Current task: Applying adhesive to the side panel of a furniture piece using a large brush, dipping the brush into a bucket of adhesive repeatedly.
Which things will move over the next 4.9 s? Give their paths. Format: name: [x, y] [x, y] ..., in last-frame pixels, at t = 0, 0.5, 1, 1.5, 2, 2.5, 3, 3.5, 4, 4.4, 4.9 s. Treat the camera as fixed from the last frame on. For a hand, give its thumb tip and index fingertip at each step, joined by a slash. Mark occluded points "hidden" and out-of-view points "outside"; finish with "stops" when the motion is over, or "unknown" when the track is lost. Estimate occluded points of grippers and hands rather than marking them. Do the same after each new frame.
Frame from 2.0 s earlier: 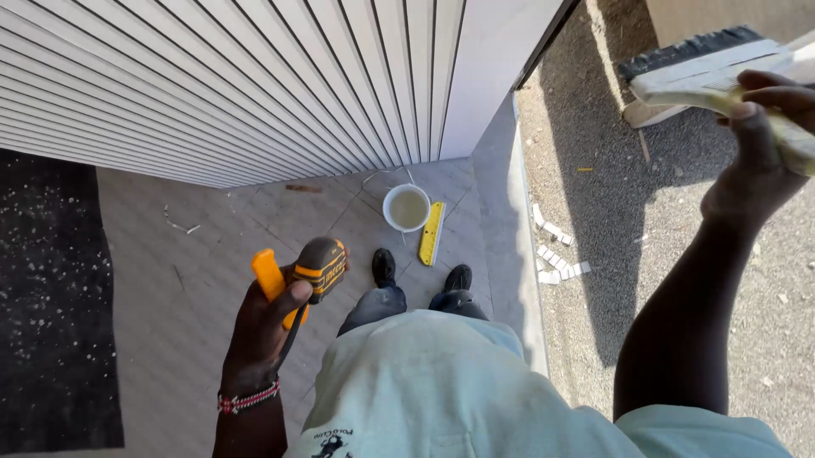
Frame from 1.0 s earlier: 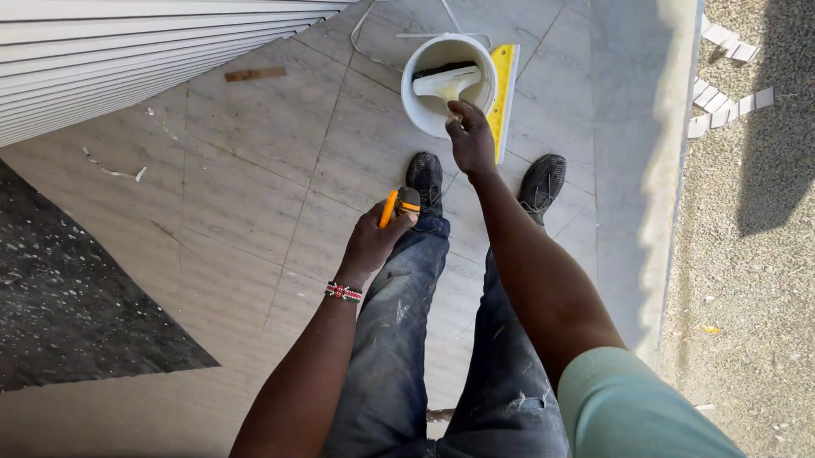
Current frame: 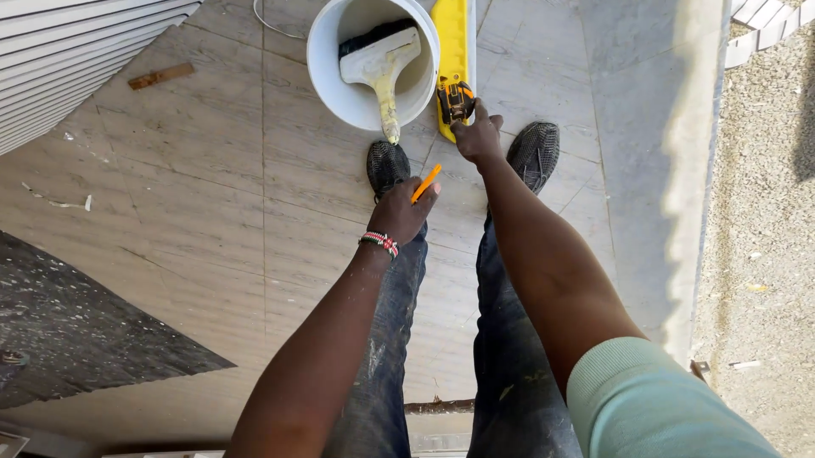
wide paint brush with black bristles: [382, 66] [382, 66] [382, 66] [382, 66] [379, 53] [412, 196] outside hidden hidden hidden hidden
white plastic adhesive bucket: [373, 61] [373, 61] [373, 61] [373, 61] [373, 61] [369, 263] hidden hidden hidden hidden hidden
orange utility knife: [427, 183] [481, 112] [458, 67] [493, 29] stops
left hand: [437, 185]/[429, 196] [483, 171]/[458, 141] [391, 220]/[390, 214] [398, 203]/[404, 203] [370, 111]/[379, 122] [347, 255]/[359, 282] outside unknown
right hand: [456, 132]/[469, 114] [480, 119]/[471, 119] [470, 108]/[474, 82] [456, 142]/[455, 123] [362, 102]/[372, 64] [389, 264]/[413, 232] unknown

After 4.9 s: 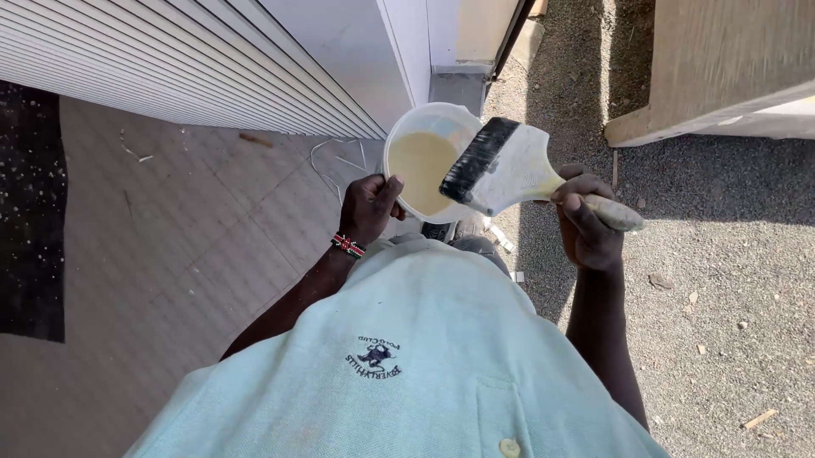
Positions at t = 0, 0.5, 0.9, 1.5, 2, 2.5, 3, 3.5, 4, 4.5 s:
wide paint brush with black bristles: [520, 173] [562, 149] outside outside outside outside outside outside [440, 18] outside
white plastic adhesive bucket: [433, 163] [419, 168] [367, 177] [288, 171] [273, 172] [278, 177] [285, 176] [287, 172] [294, 177] [317, 171]
left hand: [400, 178]/[397, 212] [379, 194]/[384, 228] [334, 209]/[346, 235] [275, 208]/[285, 226] [262, 208]/[268, 225] [266, 208]/[276, 221] [274, 208]/[283, 221] [276, 203]/[286, 214] [279, 206]/[291, 224] [304, 201]/[314, 221]
right hand: [575, 197]/[564, 194] [623, 146]/[608, 149] outside outside outside outside outside outside outside outside

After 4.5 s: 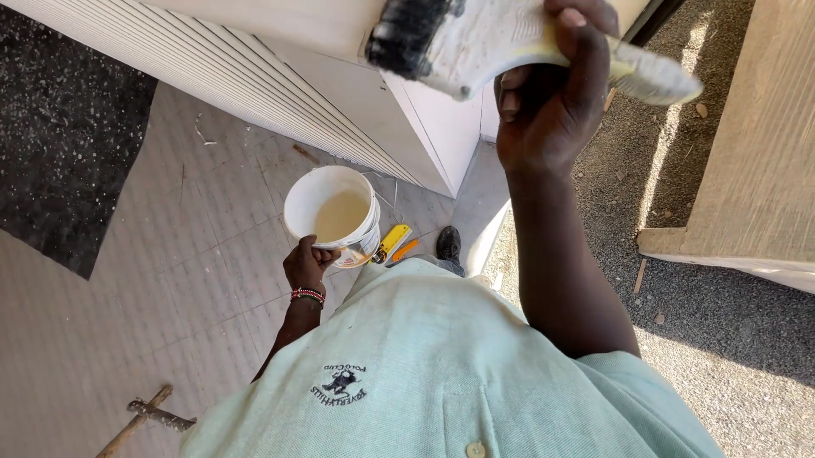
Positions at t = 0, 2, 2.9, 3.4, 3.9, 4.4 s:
wide paint brush with black bristles: [490, 36] hidden [488, 68] [474, 90] [465, 129] [474, 177]
white plastic adhesive bucket: [332, 214] [436, 274] [422, 309] [414, 301] [422, 294] [439, 299]
left hand: [314, 235]/[317, 255] [440, 296]/[454, 306] [430, 328]/[440, 341] [419, 320]/[430, 330] [425, 313]/[436, 324] [442, 322]/[449, 336]

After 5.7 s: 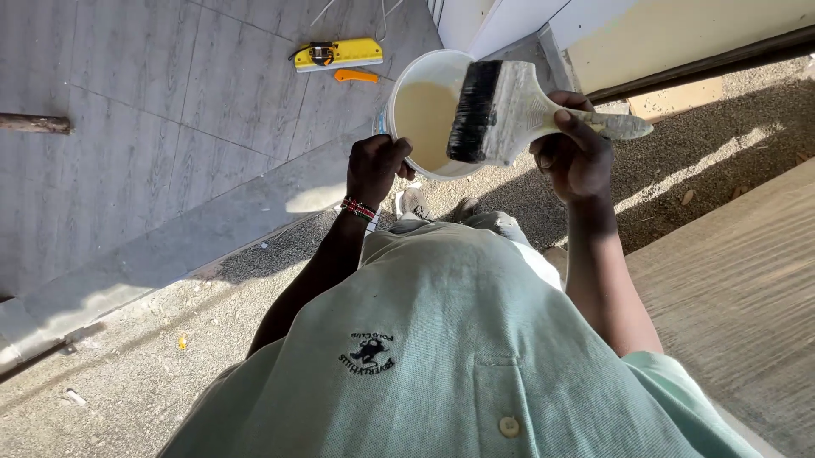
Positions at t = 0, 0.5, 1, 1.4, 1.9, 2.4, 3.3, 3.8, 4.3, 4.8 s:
wide paint brush with black bristles: [525, 114] [617, 71] [534, 84] [525, 67] [523, 69] [519, 68] [524, 72] [525, 57] [554, 36] [533, 63]
white plastic adhesive bucket: [433, 114] [482, 108] [436, 182] [421, 205] [430, 199] [428, 196] [435, 195] [429, 197] [434, 195] [428, 198]
left hand: [411, 145]/[407, 168] [452, 144]/[448, 163] [426, 207]/[427, 217] [413, 226]/[414, 231] [420, 218]/[419, 219] [420, 214]/[419, 216] [424, 213]/[425, 219] [420, 216]/[420, 221] stops
right hand: [559, 115]/[551, 101] [653, 89]/[640, 78] [550, 94]/[550, 87] [538, 77]/[538, 75] [538, 82]/[538, 77] [531, 77]/[532, 75] [536, 84]/[536, 82] [535, 64]/[539, 62] [563, 53]/[570, 45] [544, 70]/[544, 68]

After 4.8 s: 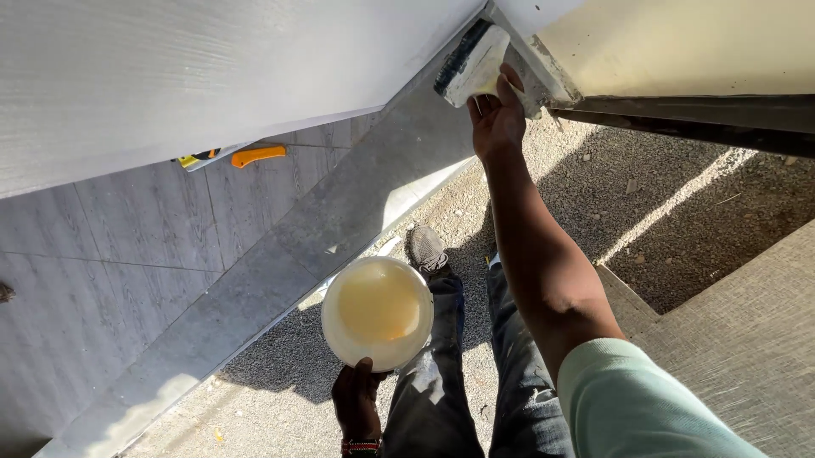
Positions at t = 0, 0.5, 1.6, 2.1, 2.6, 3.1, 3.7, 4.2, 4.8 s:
wide paint brush with black bristles: [481, 69] outside [485, 62] hidden hidden hidden hidden hidden hidden
white plastic adhesive bucket: [377, 314] [370, 325] [338, 352] [316, 367] [328, 354] [343, 376] [214, 412] [140, 415] [142, 415]
left hand: [368, 360]/[372, 353] [356, 373]/[361, 378] [323, 407]/[331, 419] [321, 415]/[330, 443] [334, 400]/[348, 420] [345, 414]/[356, 426] [226, 445]/outside [166, 441]/outside [163, 437]/outside
right hand: [502, 78]/[503, 69] [562, 31]/[574, 9] [523, 74]/[531, 64] unknown

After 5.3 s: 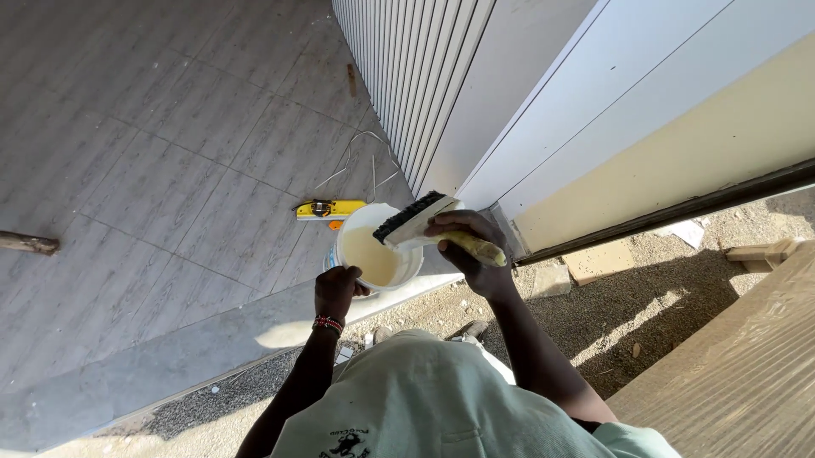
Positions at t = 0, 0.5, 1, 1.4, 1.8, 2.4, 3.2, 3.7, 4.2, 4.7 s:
wide paint brush with black bristles: [430, 224] [402, 275] [455, 265] [491, 267] [553, 269] [568, 244] [550, 239] [583, 194] [546, 208] [548, 229]
white plastic adhesive bucket: [377, 248] [411, 277] [406, 270] [432, 267] [462, 267] [477, 264] [421, 245] [381, 244] [347, 242] [360, 242]
left hand: [363, 272]/[360, 286] [387, 294]/[386, 312] [386, 297]/[385, 311] [410, 289]/[409, 303] [430, 289]/[428, 305] [453, 288]/[448, 307] [397, 268]/[385, 289] unknown
right hand: [433, 241]/[433, 225] [399, 286]/[397, 280] [477, 246]/[469, 251] [525, 238]/[514, 252] [600, 241]/[577, 254] [617, 253]/[617, 249] [593, 256]/[582, 242] [618, 217]/[620, 193] [574, 225]/[578, 209] [574, 245]/[569, 233]

